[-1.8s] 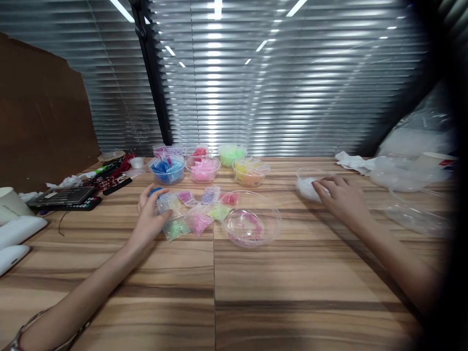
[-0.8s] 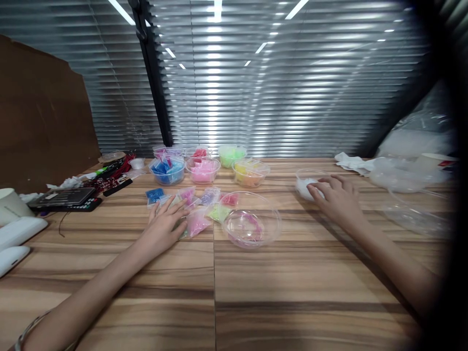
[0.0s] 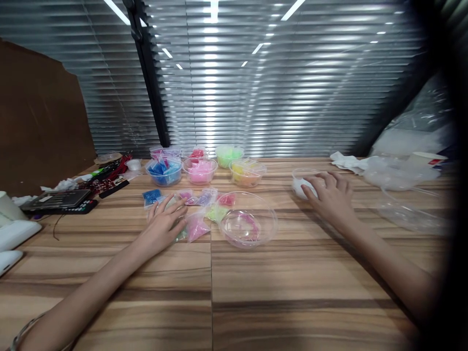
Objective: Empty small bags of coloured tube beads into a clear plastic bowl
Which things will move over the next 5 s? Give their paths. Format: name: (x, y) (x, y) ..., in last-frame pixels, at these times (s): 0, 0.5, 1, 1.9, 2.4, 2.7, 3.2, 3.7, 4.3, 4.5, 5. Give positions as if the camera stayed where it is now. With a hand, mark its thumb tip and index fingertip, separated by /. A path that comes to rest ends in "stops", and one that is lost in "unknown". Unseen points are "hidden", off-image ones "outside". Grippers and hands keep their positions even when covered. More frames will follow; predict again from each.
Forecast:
small bag of magenta beads: (188, 197) (188, 197) (190, 196) (208, 199) hidden hidden (243, 279) (234, 264) (237, 268) (237, 268) (243, 256)
left hand: (184, 220)/(192, 208) (185, 219)/(190, 208) (189, 214)/(194, 200) (180, 213)/(187, 199) (189, 245)/(207, 227) (201, 283)/(225, 252) (218, 289)/(234, 266) (208, 271)/(209, 256) (217, 286)/(222, 275) (213, 269)/(217, 278) (208, 259)/(215, 270)
right hand: (305, 189)/(309, 179) (304, 187)/(305, 178) (296, 190)/(295, 181) (310, 194)/(308, 181) (310, 220)/(310, 197) unknown

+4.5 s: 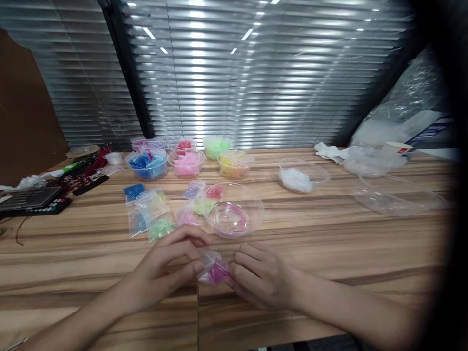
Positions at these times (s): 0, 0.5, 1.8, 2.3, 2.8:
small bag of magenta beads: (214, 268) (213, 263) hidden hidden (253, 216)
clear plastic bowl with loose magenta beads: (233, 210) (233, 210) (212, 247) (204, 258) (204, 258)
left hand: (199, 264)/(202, 273) (192, 255)/(198, 266) (226, 234)/(228, 239) unknown
right hand: (229, 274)/(237, 283) (243, 288)/(232, 272) unknown

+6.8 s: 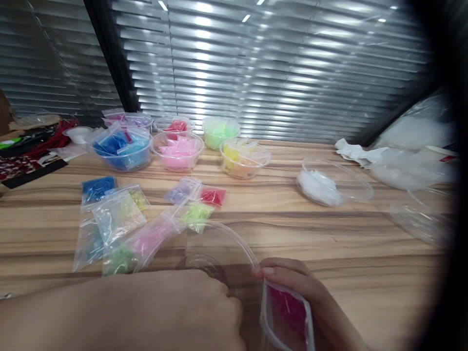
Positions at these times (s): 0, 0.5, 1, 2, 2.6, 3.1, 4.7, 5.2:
small bag of magenta beads: (287, 314) (289, 314) (290, 313) hidden (289, 332) hidden (294, 299) (289, 296)

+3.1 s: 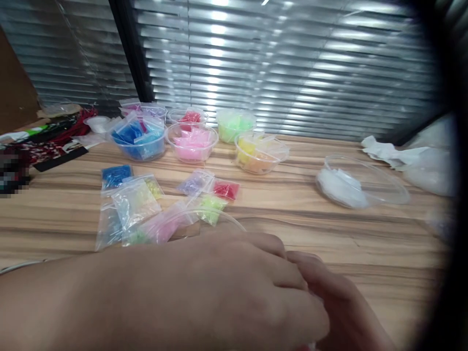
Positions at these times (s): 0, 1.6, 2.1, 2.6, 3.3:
small bag of magenta beads: hidden (309, 299) (306, 295) (302, 291) (290, 293)
left hand: outside (226, 341)/(228, 319) unknown
right hand: (294, 347)/(289, 269) (316, 350)/(290, 274) unknown

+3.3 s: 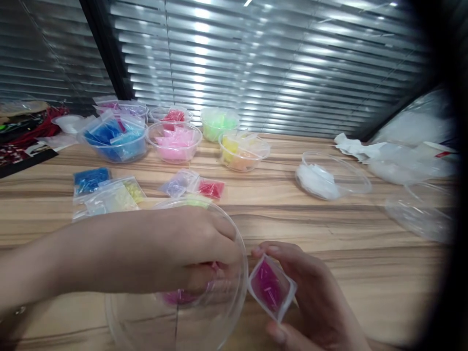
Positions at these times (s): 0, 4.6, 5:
small bag of magenta beads: (271, 287) (288, 298) (288, 301)
right hand: (269, 320)/(275, 255) (294, 334)/(280, 262) (292, 333)/(280, 267)

